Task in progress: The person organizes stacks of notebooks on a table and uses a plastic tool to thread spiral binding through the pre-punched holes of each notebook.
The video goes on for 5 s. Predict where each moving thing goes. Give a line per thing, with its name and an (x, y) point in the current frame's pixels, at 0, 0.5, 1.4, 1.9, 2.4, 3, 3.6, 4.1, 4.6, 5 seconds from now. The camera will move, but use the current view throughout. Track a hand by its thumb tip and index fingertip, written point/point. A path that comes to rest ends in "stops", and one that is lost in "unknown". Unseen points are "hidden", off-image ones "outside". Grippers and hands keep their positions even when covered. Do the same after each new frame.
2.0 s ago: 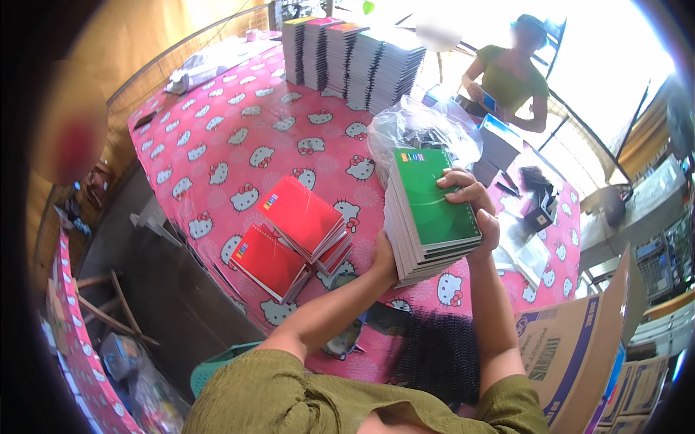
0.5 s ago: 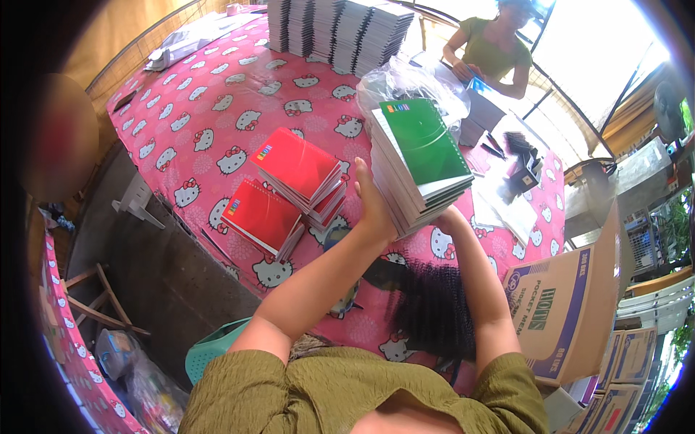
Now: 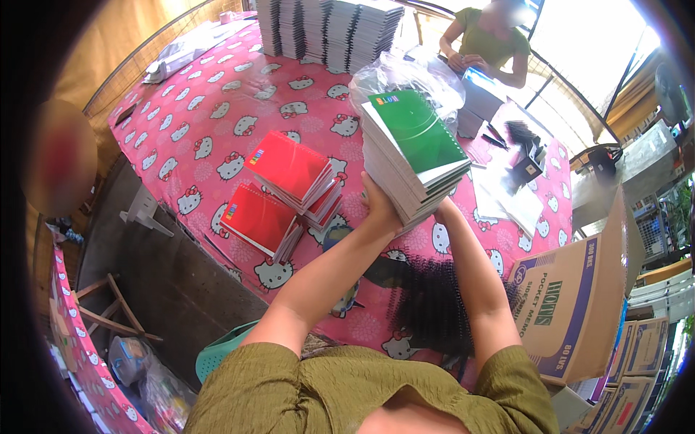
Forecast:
tall stack of green notebooks: (413, 157) (414, 158) (431, 163) (415, 172) stops
short stack of red notebooks: (262, 224) (262, 224) (262, 224) (262, 224) (262, 224) (262, 224) (262, 224) (262, 224) (267, 229) (271, 235)
left hand: (360, 174)/(396, 165) (362, 130)/(403, 128) (401, 81)/(389, 96) (148, 165)/(172, 139) (206, 199)/(198, 197) (213, 211)/(208, 210) (213, 218)/(207, 209) (219, 202)/(223, 195) (248, 193)/(280, 209) (256, 213)/(277, 214)
right hand: (415, 182)/(411, 181) (454, 130)/(410, 145) (488, 89)/(426, 94) (477, 223)/(459, 189) (291, 315)/(285, 303) (291, 318)/(285, 306) (288, 324)/(283, 310) (301, 298)/(313, 287) (322, 247)/(312, 235) (305, 252)/(314, 244)

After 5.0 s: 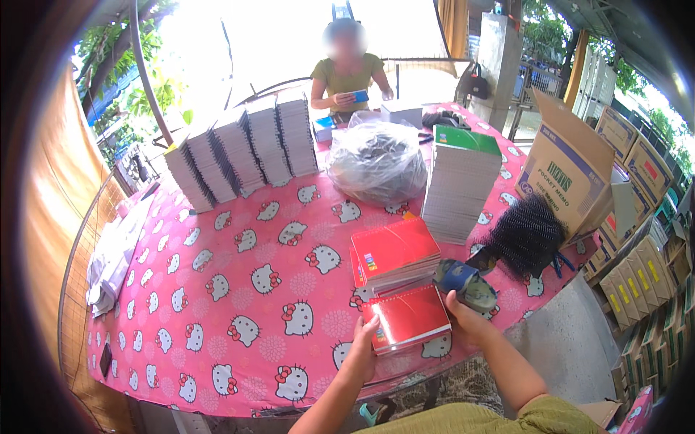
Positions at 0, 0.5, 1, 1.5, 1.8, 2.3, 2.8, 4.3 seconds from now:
red pocket notebook: (406, 315) (443, 300) (433, 316) (437, 315) (434, 314) (436, 309) (442, 317) (437, 320)
black spiral coil: hidden hidden hidden hidden (467, 252) (450, 312) (448, 309) (443, 304)
left hand: (379, 318)/(373, 313) (370, 336)/(331, 308) (417, 318)/(415, 306) (415, 309)/(411, 304) (416, 306)/(414, 299) (425, 304)/(420, 296) (427, 306)/(425, 297) (431, 312)/(423, 289)
right hand: (447, 295)/(426, 299) (456, 287)/(463, 278) (429, 317)/(431, 304) (469, 253)/(471, 247) (469, 246)/(469, 243) (430, 295)/(425, 284) (441, 309)/(438, 298) (446, 305)/(452, 301)

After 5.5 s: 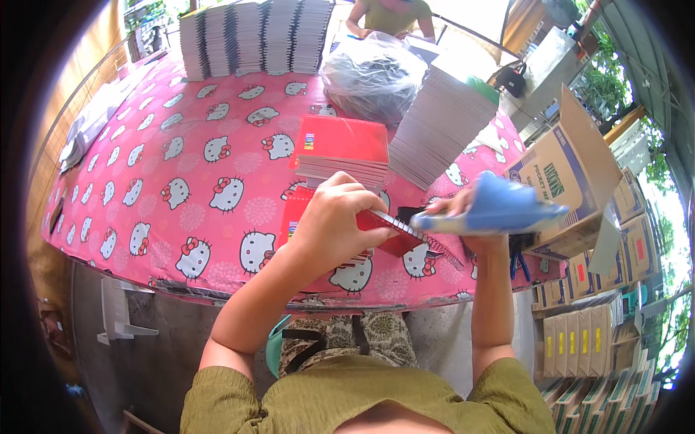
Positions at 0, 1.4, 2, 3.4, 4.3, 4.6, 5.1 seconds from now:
red pocket notebook: (386, 228) (346, 233) (344, 236) (229, 236) stops
red pocket notebook: hidden (308, 211) (308, 211) (343, 220) stops
blue camouflage slipper: (491, 212) (408, 235) stops
blue-handled cutting pliers: (519, 264) (516, 256) (391, 299) (408, 279) stops
black spiral coil: (429, 241) (372, 241) (372, 243) (212, 232) stops
black spiral coil: hidden hidden hidden (445, 209) (412, 223) (414, 223) (385, 219)
left hand: (385, 235)/(378, 212) (336, 282)/(336, 277) (349, 280)/(353, 274) (349, 200)/(341, 189) (371, 221)/(368, 206) (372, 224)/(367, 207) (362, 225)/(362, 207)
right hand: (440, 223)/(434, 201) (509, 255)/(525, 257) (383, 316)/(395, 280) (441, 214)/(443, 208) (402, 231)/(405, 213) (398, 226)/(402, 211) (381, 227)/(392, 215)

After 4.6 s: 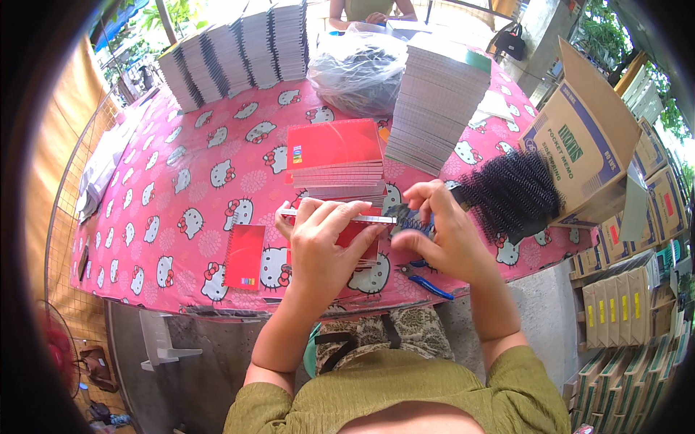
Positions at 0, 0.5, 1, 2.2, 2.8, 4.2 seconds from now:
red pocket notebook: (347, 225) (344, 227) (342, 239) (382, 225) (373, 218) (350, 232)
blue camouflage slipper: (413, 225) (413, 225) (413, 225) (496, 182) (435, 179) (394, 226)
black spiral coil: (418, 221) (386, 222) (421, 244) (458, 236) (437, 224) (403, 220)
left hand: (374, 229)/(367, 212) (365, 230)/(361, 213) (362, 243)/(356, 229) (388, 227)/(374, 209) (388, 227)/(371, 205) (361, 228)/(353, 214)
right hand: (402, 227)/(404, 210) (383, 231)/(393, 217) (437, 193)/(430, 195) (458, 208)/(448, 191) (434, 194)/(432, 172) (411, 237)/(410, 206)

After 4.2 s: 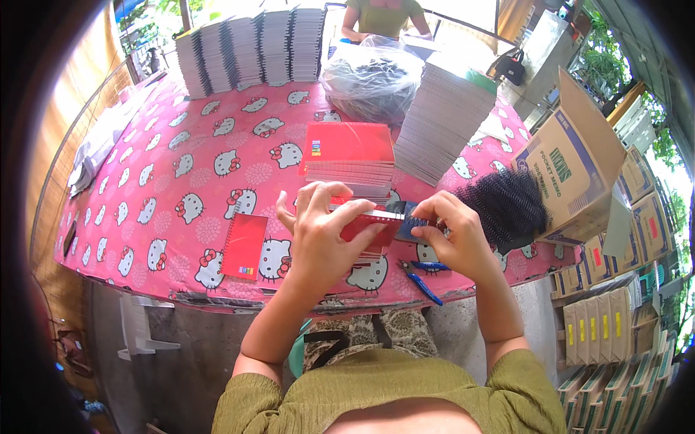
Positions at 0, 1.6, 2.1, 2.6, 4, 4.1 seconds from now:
red pocket notebook: (364, 222) (364, 232) (370, 223) (381, 224) (366, 222) (369, 226)
blue camouflage slipper: (410, 222) (410, 222) (429, 198) (447, 190) (404, 243) (404, 243)
black spiral coil: (410, 218) (401, 234) (440, 250) (455, 246) (391, 213) (397, 220)
left hand: (371, 222)/(366, 208) (377, 234)/(374, 222) (383, 233)/(371, 213) (386, 231)/(383, 207) (372, 221)/(368, 209) (374, 223)/(371, 209)
right hand: (415, 234)/(418, 206) (407, 225)/(407, 223) (453, 216)/(455, 199) (442, 209)/(447, 192) (399, 226)/(401, 197) (405, 223)/(406, 203)

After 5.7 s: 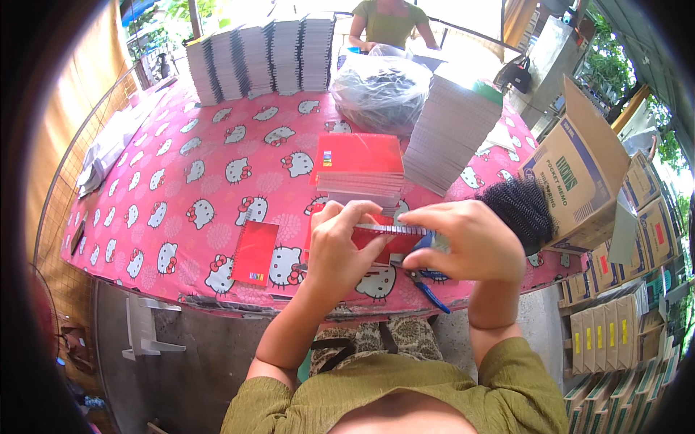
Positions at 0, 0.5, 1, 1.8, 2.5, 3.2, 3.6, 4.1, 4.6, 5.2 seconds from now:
red pocket notebook: (378, 234) (365, 233) (356, 231) (355, 239) (366, 245) (253, 254) (260, 253) stops
red pocket notebook: hidden hidden hidden (321, 229) (321, 229) (321, 229) (356, 234) (359, 226) (361, 237) (354, 242)
blue-handled cutting pliers: (426, 288) (426, 288) (426, 288) (427, 287) (408, 303) (431, 286) stops
black spiral coil: (396, 230) (366, 221) (358, 215) (387, 240) (389, 248) (295, 250) (242, 250) stops
black spiral coil: hidden hidden hidden hidden hidden hidden (475, 214) (423, 228) (411, 236) (393, 239)
left hand: (381, 239)/(375, 211) (367, 230)/(348, 199) (354, 228)/(345, 205) (380, 274)/(369, 271) (377, 283)/(377, 280) (283, 235)/(284, 220) (368, 214)/(368, 204) (367, 228)/(363, 217) (378, 238)/(368, 228) (379, 246)/(371, 234)
right hand: (408, 264)/(405, 219) (380, 261)/(392, 224) (365, 252)/(367, 212) (424, 304)/(441, 276) (412, 311)/(402, 300) (466, 231)/(478, 219) (474, 215)/(479, 213) (425, 239)/(427, 225) (423, 242)/(412, 230) (392, 246)/(398, 234)

